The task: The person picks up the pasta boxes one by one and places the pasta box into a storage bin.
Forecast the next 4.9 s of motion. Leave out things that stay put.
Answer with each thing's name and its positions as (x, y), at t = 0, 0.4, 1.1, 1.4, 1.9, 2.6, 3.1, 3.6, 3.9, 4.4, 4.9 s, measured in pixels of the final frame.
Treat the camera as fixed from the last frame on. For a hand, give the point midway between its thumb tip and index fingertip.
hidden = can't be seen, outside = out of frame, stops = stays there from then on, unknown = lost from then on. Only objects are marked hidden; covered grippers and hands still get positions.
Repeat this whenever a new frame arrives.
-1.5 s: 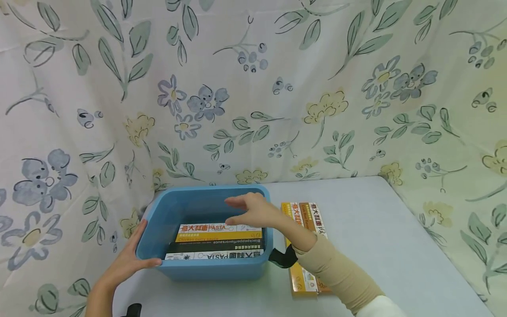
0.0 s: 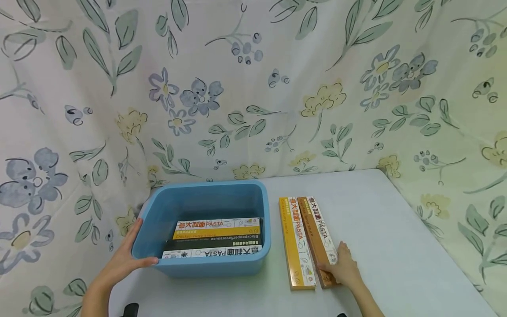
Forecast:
brown and white pasta box: (318, 240) (325, 235) (325, 232) (330, 226) (331, 211) (328, 204) (320, 198) (306, 199) (294, 202) (274, 204) (254, 209)
right hand: (330, 255) (341, 252) (343, 257) (347, 251) (349, 236) (348, 226) (344, 222) (332, 220) (324, 223) (308, 223) (288, 221)

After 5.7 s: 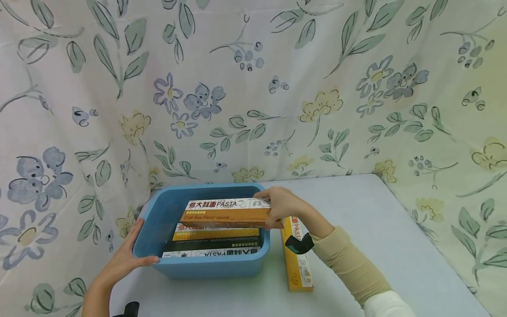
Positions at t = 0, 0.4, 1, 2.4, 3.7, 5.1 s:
brown and white pasta box: (230, 213) (221, 214) (217, 216) (215, 223) stops
yellow and white chicken curry pasta box: (297, 256) (297, 256) (297, 256) (297, 256) (292, 240) (293, 234)
right hand: (257, 214) (244, 210) (231, 211) (226, 199) (295, 255) (301, 250)

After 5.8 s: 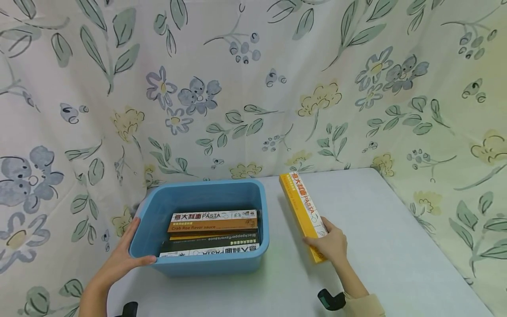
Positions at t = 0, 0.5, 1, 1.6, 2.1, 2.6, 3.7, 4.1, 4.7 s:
yellow and white chicken curry pasta box: (305, 215) (312, 207) (323, 199) (318, 197) (308, 198) (294, 201) (256, 215) (238, 219) (225, 223)
right hand: (314, 229) (324, 221) (336, 214) (332, 210) (324, 210) (311, 211) (277, 220) (260, 222) (244, 223)

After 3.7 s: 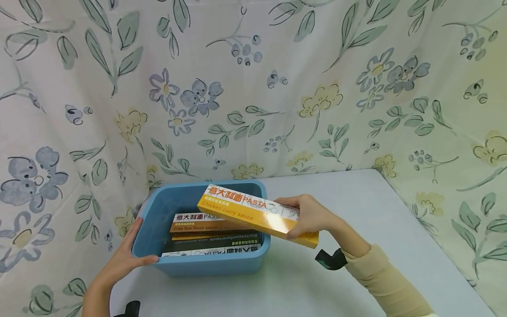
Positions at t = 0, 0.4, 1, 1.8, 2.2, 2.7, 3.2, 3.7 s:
yellow and white chicken curry pasta box: (257, 215) (240, 219) (227, 223) (215, 230) (219, 231) (211, 235) (205, 239) hidden
right hand: (279, 220) (261, 222) (246, 223) (227, 227) (226, 228) (218, 232) (218, 241) unknown

